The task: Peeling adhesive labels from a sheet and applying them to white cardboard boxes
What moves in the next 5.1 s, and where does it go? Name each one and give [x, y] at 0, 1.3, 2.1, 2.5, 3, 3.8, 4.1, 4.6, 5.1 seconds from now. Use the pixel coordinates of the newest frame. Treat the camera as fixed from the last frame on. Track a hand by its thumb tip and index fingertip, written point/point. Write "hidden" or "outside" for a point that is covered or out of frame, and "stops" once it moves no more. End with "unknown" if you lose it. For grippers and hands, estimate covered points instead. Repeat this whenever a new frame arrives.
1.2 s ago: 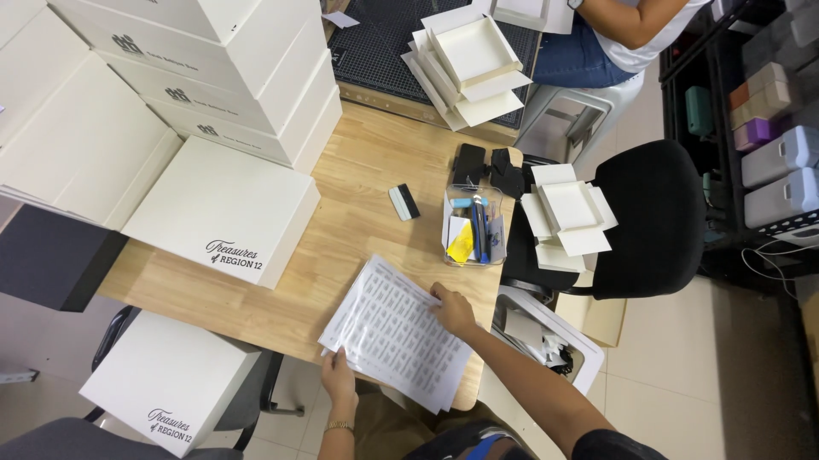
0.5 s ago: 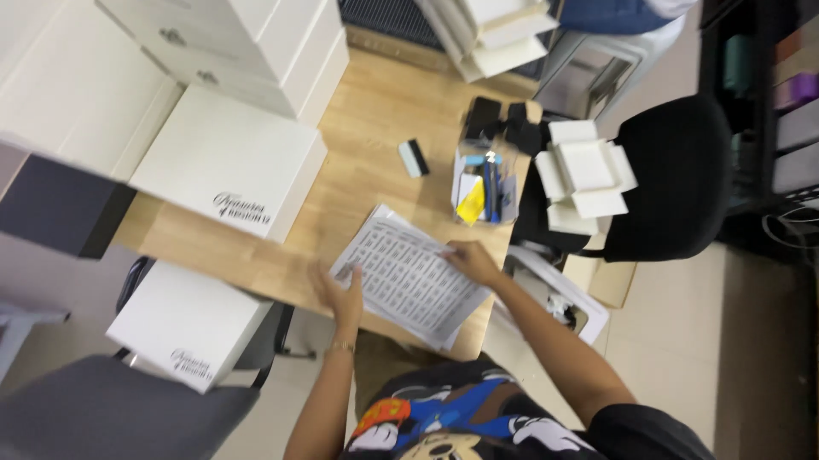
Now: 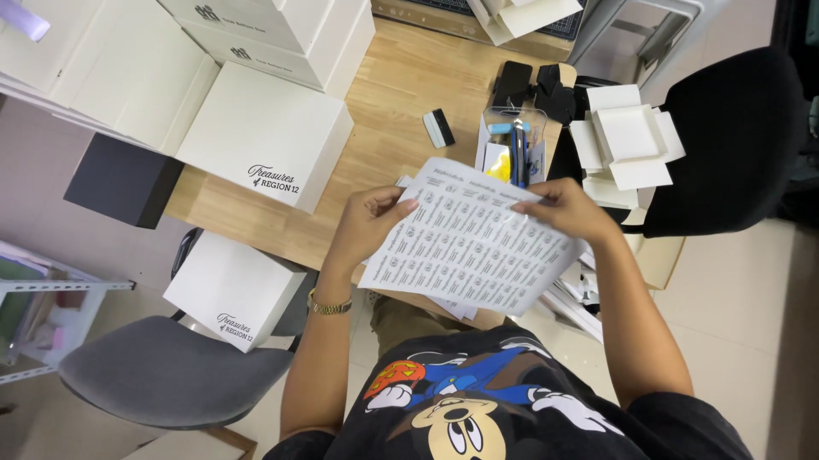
printed white label sheet: [471, 240] [547, 259] [537, 257] [529, 256] [520, 254] [517, 252] [513, 252] [508, 261] [508, 263]
left hand: [421, 208]/[423, 198] [482, 299]/[477, 281] [488, 305]/[499, 299] [487, 305]/[498, 300] [484, 304]/[498, 298] [479, 302]/[497, 299] [470, 307]/[497, 304] [483, 316]/[500, 304] [492, 315]/[507, 305]
right hand: [512, 212]/[507, 206] [506, 285]/[515, 240] [524, 305]/[510, 297] [528, 306]/[510, 300] [524, 304]/[510, 299] [521, 305]/[506, 299] [527, 312]/[510, 303] [522, 327]/[515, 303] [527, 327]/[519, 304]

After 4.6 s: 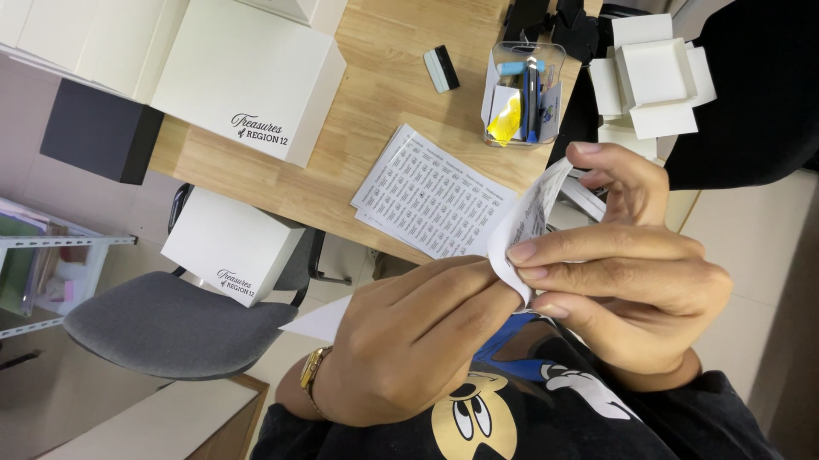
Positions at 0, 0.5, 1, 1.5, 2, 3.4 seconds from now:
left hand: [498, 299]/[517, 280] [508, 296]/[525, 282] [505, 294]/[519, 276] [489, 290]/[516, 275] [493, 286]/[516, 272] [461, 252]/[468, 232]
right hand: [538, 301]/[531, 274] [544, 302]/[536, 274] [544, 294]/[531, 273] [534, 285]/[527, 274] [529, 283]/[528, 276] [605, 207]/[596, 218]

